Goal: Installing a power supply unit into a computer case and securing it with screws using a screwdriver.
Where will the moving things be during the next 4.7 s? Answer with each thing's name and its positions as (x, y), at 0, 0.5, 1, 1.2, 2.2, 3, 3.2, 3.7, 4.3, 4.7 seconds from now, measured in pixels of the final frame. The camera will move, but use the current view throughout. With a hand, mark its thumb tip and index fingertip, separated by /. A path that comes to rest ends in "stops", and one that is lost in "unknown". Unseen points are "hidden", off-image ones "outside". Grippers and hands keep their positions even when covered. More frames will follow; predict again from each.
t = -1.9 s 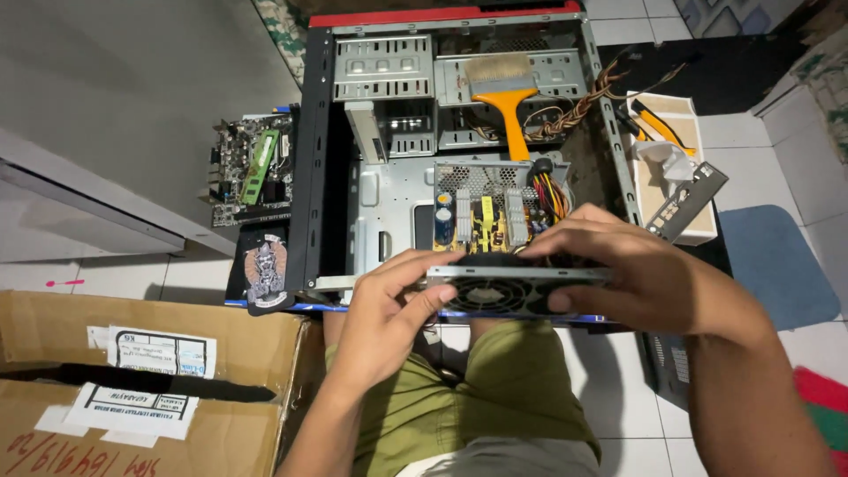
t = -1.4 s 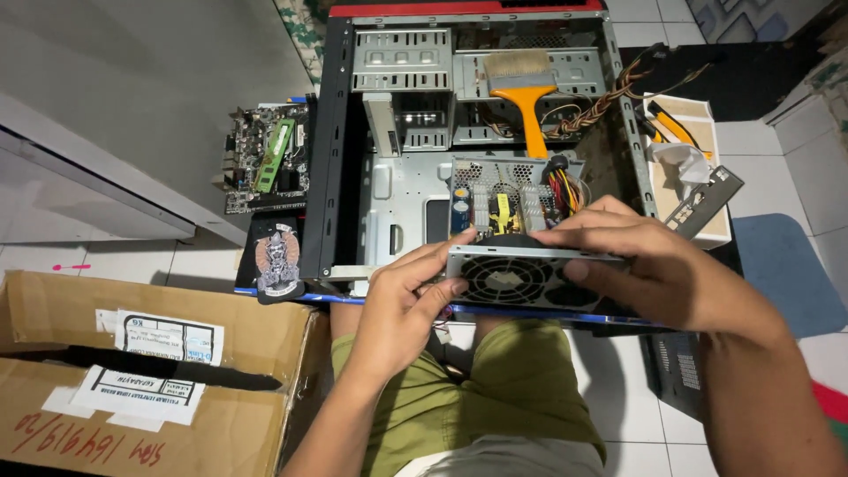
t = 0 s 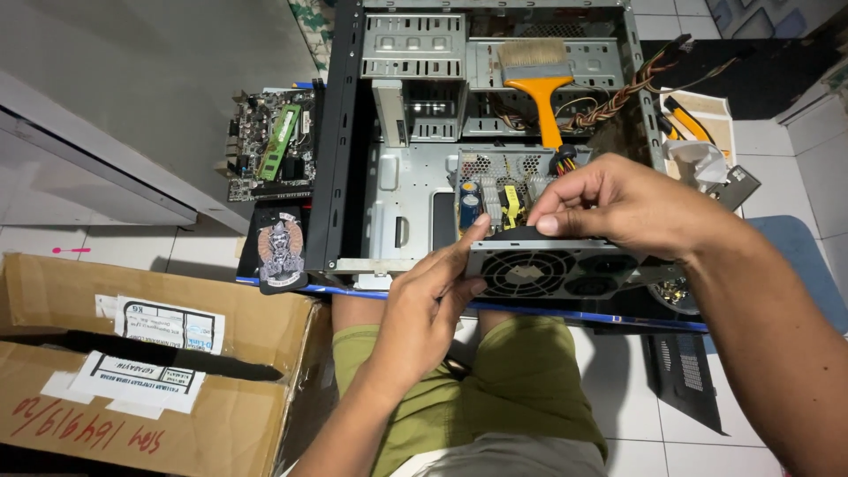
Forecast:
open metal power supply unit with fan: (530, 233) (530, 229) (529, 226) (529, 227) (534, 222) (524, 287) (522, 296) (521, 289) (523, 287) (546, 248)
left hand: (477, 279)/(485, 224) (474, 277)/(482, 220) (476, 275)/(481, 223) (481, 276)/(482, 222) (496, 261)/(492, 234) (506, 355)/(504, 336) (494, 339)/(501, 339) (506, 333)/(507, 329) (504, 331)/(509, 326) (506, 308)/(510, 281)
right hand: (538, 232)/(524, 237) (547, 212)/(526, 210) (550, 247)/(537, 234) (552, 246)/(548, 237) (592, 248)/(552, 226) (607, 386)/(556, 301) (600, 376)/(548, 313) (594, 348)/(574, 328) (602, 384)/(572, 328) (585, 330)/(578, 278)

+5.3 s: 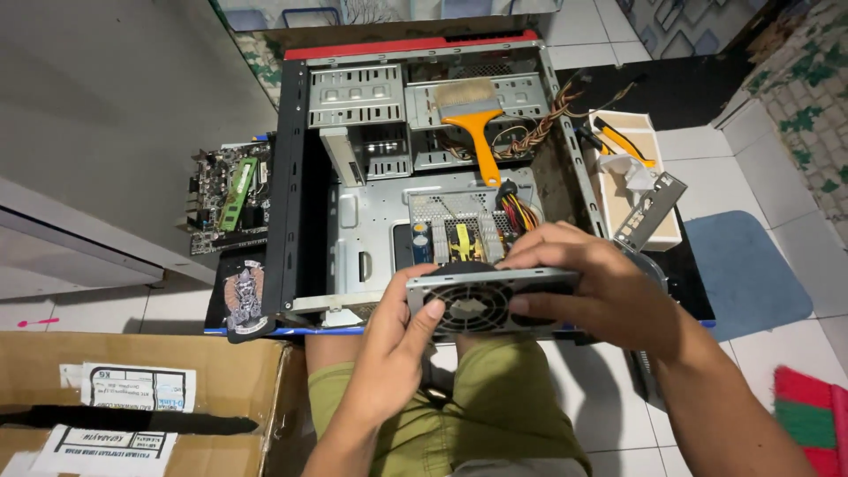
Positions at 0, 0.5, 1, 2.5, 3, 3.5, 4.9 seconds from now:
open metal power supply unit with fan: (477, 265) (482, 264) (484, 263) (483, 256) (479, 256) (480, 255) (434, 271)
left hand: (438, 300)/(442, 272) (441, 295)/(444, 261) (445, 294)/(452, 253) (443, 292)/(437, 273) (442, 293)/(436, 270) (440, 295)/(429, 281) (362, 295)/(361, 294)
right hand: (517, 308)/(501, 279) (515, 301)/(507, 281) (517, 296)/(511, 283) (519, 289)/(515, 274) (520, 291)/(519, 271) (522, 291)/(519, 268) (689, 299)/(683, 297)

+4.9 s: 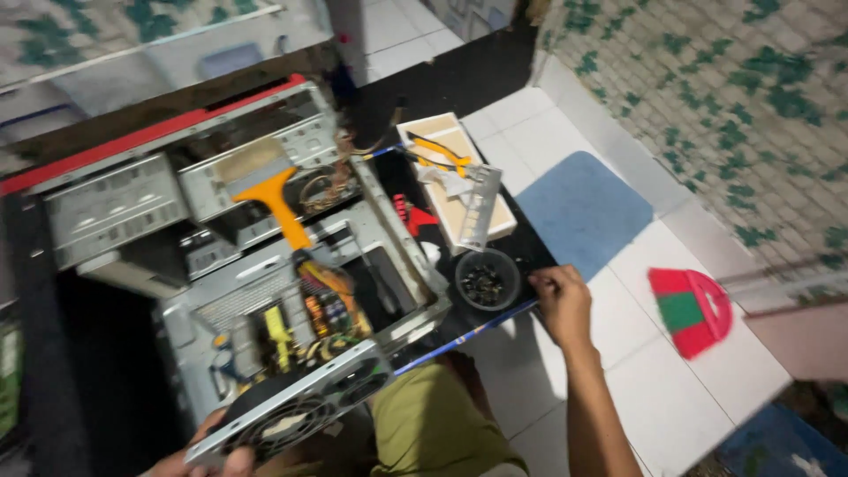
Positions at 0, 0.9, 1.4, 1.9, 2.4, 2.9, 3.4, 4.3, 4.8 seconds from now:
open metal power supply unit with fan: (289, 364) (284, 382) (275, 389) (293, 349) (292, 339) (289, 345) (293, 335) (323, 307) (320, 311)
left hand: (203, 440)/(205, 436) (253, 448)/(231, 447) (231, 445)/(229, 463) (246, 363)/(225, 368) (259, 351)/(240, 358) (251, 361)/(258, 334) (273, 358)/(269, 338) (287, 344)/(284, 334) (291, 346)/(286, 331)
right hand: (537, 279)/(533, 277) (453, 381)/(449, 395) (328, 463)/(323, 468) (323, 392)/(321, 393) (306, 375)/(303, 373) (271, 365)/(265, 359) (274, 347)/(286, 347) (286, 319)/(303, 329) (279, 322)/(298, 339)

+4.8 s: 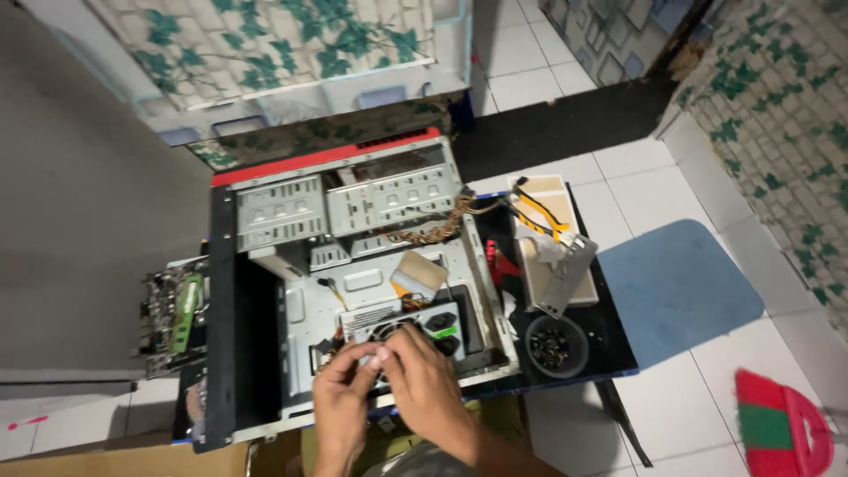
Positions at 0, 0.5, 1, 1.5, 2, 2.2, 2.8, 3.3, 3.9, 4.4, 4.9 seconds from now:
open metal power supply unit with fan: (408, 338) (394, 341) (393, 347) (393, 348) (390, 349) (385, 348) (381, 358) (373, 359) (398, 354) stops
red and black screwdriver: hidden hidden (506, 277) (578, 315) (426, 339) (394, 342) (412, 325) (408, 323) (439, 377) (448, 376) (449, 380)
right hand: (384, 349)/(392, 363) (469, 340)/(463, 320) (487, 286)/(508, 259) (580, 341)/(593, 326) (398, 369)/(410, 362) (377, 364)/(368, 348) (382, 351)/(400, 345) (380, 347)/(396, 349) (450, 397)/(448, 368) (458, 395)/(458, 365) (459, 396)/(458, 370)

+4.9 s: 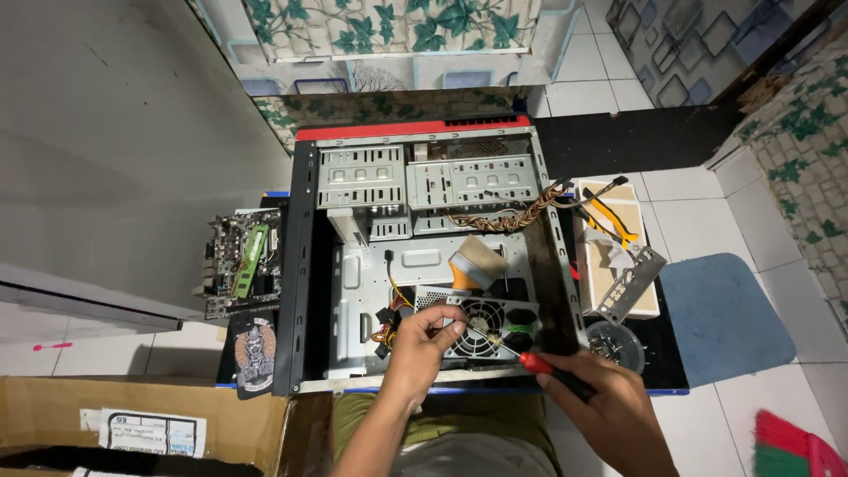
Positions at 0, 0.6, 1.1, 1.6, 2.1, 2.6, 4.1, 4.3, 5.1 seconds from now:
red and black screwdriver: (533, 362) (536, 348) (536, 346) (535, 346) (534, 348) (690, 345) hidden hidden hidden
left hand: (465, 326)/(469, 319) (464, 322)/(466, 321) (464, 325)/(464, 318) (463, 323)/(464, 317) (463, 323)/(464, 317) (458, 322)/(459, 314) (452, 317)/(450, 309) (458, 316)/(457, 310) (454, 320)/(458, 317)
right hand: (545, 379)/(540, 354) (578, 364)/(591, 355) (583, 359)/(593, 351) (580, 360)/(591, 350) (582, 359)/(591, 352) (694, 390)/(718, 390) (625, 297)/(616, 290) (524, 297)/(517, 303) (499, 297)/(508, 289)

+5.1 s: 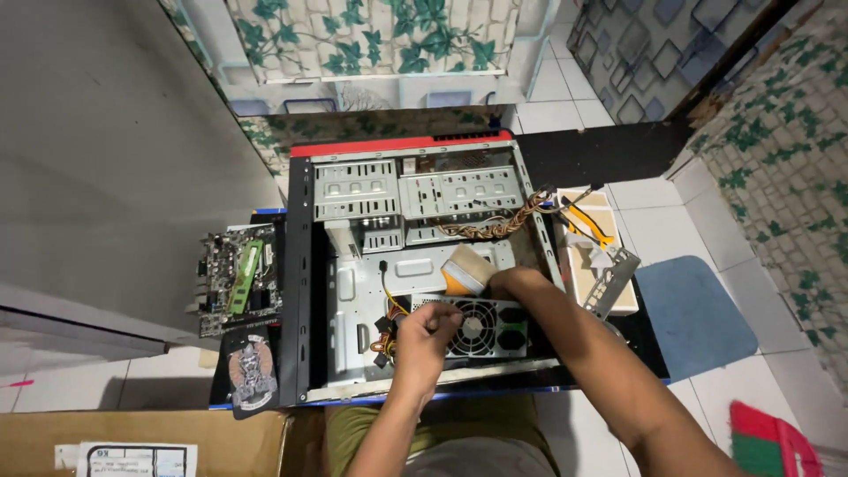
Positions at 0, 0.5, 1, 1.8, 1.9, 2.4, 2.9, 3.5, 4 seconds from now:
black-handled screwdriver: hidden hidden hidden hidden (486, 265) (552, 342) (544, 345) (544, 349) (544, 341)
right hand: (493, 300)/(501, 293) (493, 287)/(501, 272) (508, 296)/(488, 304) (489, 281)/(485, 292) (516, 274)/(493, 284) (568, 355)/(558, 338) (558, 359)/(548, 341) (559, 360)/(546, 350) (587, 350)/(597, 344)

